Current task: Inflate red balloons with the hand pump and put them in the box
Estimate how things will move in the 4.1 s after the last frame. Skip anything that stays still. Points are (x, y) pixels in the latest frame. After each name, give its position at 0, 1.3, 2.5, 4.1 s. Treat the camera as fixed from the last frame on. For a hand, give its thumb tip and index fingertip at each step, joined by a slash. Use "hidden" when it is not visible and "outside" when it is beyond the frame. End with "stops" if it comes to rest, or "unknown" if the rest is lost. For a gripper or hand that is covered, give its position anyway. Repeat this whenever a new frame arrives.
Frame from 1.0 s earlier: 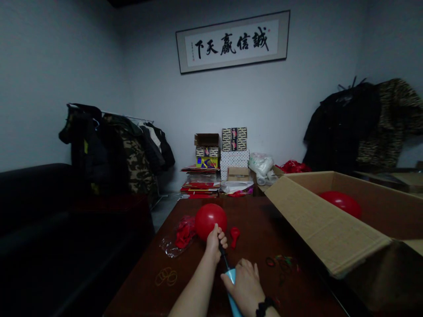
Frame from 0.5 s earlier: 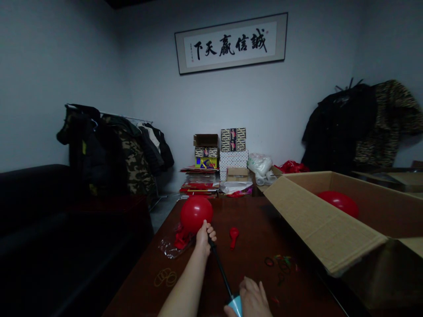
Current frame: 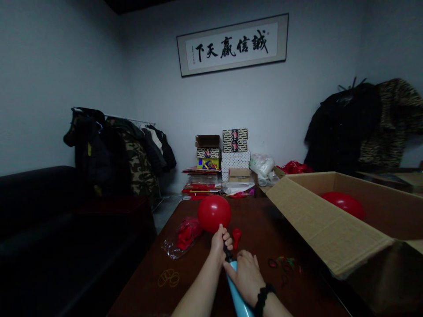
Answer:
inflated red balloon: (214, 213) (211, 208) (201, 212) (204, 210)
blue hand pump: (234, 280) (236, 283) (238, 297) (237, 299)
left hand: (221, 222)/(223, 233) (214, 212)/(216, 224) (209, 212)/(210, 224) (210, 213)/(211, 223)
right hand: (227, 261)/(234, 260) (232, 282)/(236, 274) (235, 298)/(242, 291) unknown

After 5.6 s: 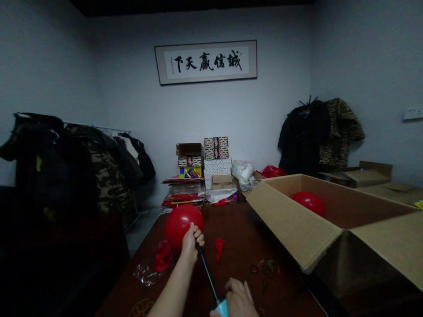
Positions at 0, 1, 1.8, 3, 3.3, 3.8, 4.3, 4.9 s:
inflated red balloon: (183, 225) (183, 219) (195, 215) (176, 222) (193, 212) (181, 220) (181, 215) (194, 209)
blue hand pump: (220, 305) (219, 283) (220, 287) (219, 304) (213, 285) (213, 297) (222, 311) (212, 285)
left hand: (194, 221)/(195, 232) (197, 216)/(198, 227) (202, 222)/(204, 233) (189, 220)/(191, 232) (199, 222)/(202, 234) (190, 222)/(193, 235) (190, 219)/(192, 231) (200, 221)/(203, 235)
right hand: (214, 309)/(220, 301) (215, 286)/(221, 278) (212, 271)/(218, 268) (213, 305)/(219, 296) (205, 264)/(211, 261) (209, 298)/(215, 288) unknown

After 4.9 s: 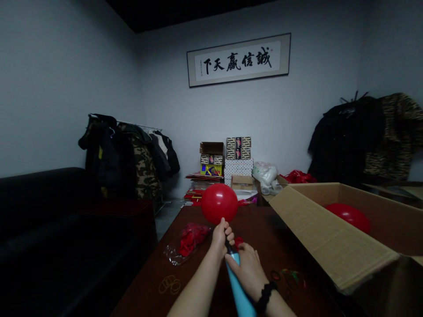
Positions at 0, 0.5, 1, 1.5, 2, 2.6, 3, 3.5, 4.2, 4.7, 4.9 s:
inflated red balloon: (219, 203) (206, 209) (201, 209) (216, 205) (209, 213) (204, 207) (215, 204) (217, 210) (213, 207) (201, 209) (204, 210)
blue hand pump: (235, 276) (239, 290) (243, 297) (239, 282) (236, 286) (238, 303) (238, 285) (239, 285) (237, 283) stops
left hand: (225, 215)/(227, 228) (217, 213)/(218, 224) (212, 211)/(213, 221) (224, 219)/(226, 231) (218, 215)/(219, 227) (214, 210)/(214, 222) (223, 215)/(224, 227) (223, 216)/(224, 227) (223, 216)/(224, 224) (221, 217)/(223, 228) (217, 216)/(219, 227)
right hand: (229, 255)/(233, 254) (234, 293)/(240, 282) (237, 301)/(243, 296) (231, 263)/(236, 257) (231, 283)/(238, 277) (233, 305)/(239, 297) (229, 263)/(235, 263) (234, 275)/(238, 274) (232, 264)/(235, 269) (228, 255)/(233, 257) (231, 273)/(236, 271)

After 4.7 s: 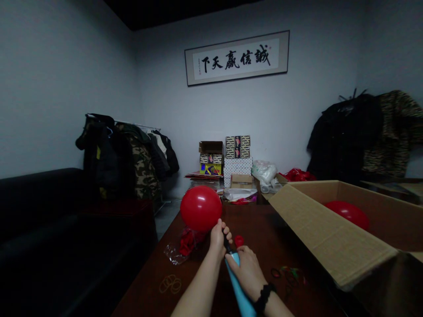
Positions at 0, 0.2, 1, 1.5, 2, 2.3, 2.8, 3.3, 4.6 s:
inflated red balloon: (201, 208) (204, 209) (206, 208) (216, 206) (198, 206) (197, 211) (211, 200) (210, 210) (218, 204)
blue hand pump: (236, 278) (237, 280) (242, 290) (235, 278) (237, 296) (240, 295) (239, 276) (238, 282) (237, 276)
left hand: (222, 216)/(224, 227) (217, 215)/(219, 226) (212, 213)/(213, 223) (220, 214)/(222, 227) (208, 210)/(209, 221) (207, 209)/(209, 221) (221, 213)/(223, 225) (219, 213)/(221, 224) (224, 214)/(225, 226)
right hand: (229, 254)/(233, 255) (232, 271)/(237, 269) (236, 287)/(240, 284) (228, 259)/(233, 261) (233, 304)/(238, 285) (235, 299)/(239, 291) (229, 253)/(234, 254) (233, 279)/(238, 271) (230, 259)/(233, 259)

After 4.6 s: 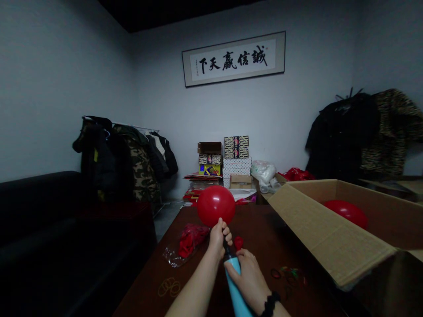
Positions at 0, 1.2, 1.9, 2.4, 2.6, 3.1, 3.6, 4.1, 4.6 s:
inflated red balloon: (215, 205) (205, 209) (210, 206) (196, 200) (203, 206) (213, 200) (205, 197) (194, 208) (207, 196)
blue hand pump: (235, 278) (237, 284) (237, 278) (239, 293) (238, 289) (234, 278) (235, 277) (237, 292) (233, 279)
left hand: (221, 215)/(223, 227) (215, 214)/(216, 225) (218, 209)/(219, 221) (209, 204)/(210, 215) (210, 205)/(211, 216) (222, 213)/(223, 226) (216, 207)/(217, 218) (207, 206)/(208, 215) (218, 211)/(220, 223)
right hand: (228, 260)/(231, 260) (231, 275)/(235, 277) (231, 269)/(234, 269) (235, 297)/(239, 293) (235, 288)/(238, 287) (227, 253)/(232, 263) (229, 266)/(232, 267) (232, 295)/(237, 288) (224, 255)/(229, 256)

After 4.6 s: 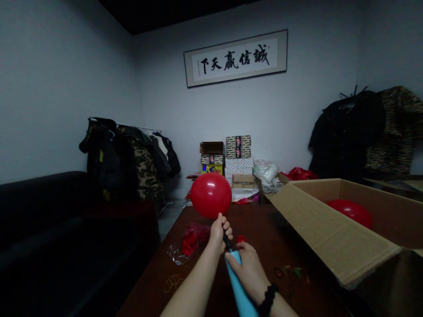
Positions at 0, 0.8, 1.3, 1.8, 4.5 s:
inflated red balloon: (211, 195) (207, 199) (202, 208) (214, 194) (203, 205)
blue hand pump: (237, 276) (238, 283) (239, 290) (235, 273) (240, 294)
left hand: (222, 210)/(223, 222) (215, 207)/(216, 218) (213, 205)/(214, 216) (224, 211)/(224, 224) (213, 206)/(214, 215)
right hand: (228, 253)/(233, 254) (232, 284)/(237, 280) (234, 290)/(238, 287) (227, 250)/(231, 258) (237, 296)/(241, 293)

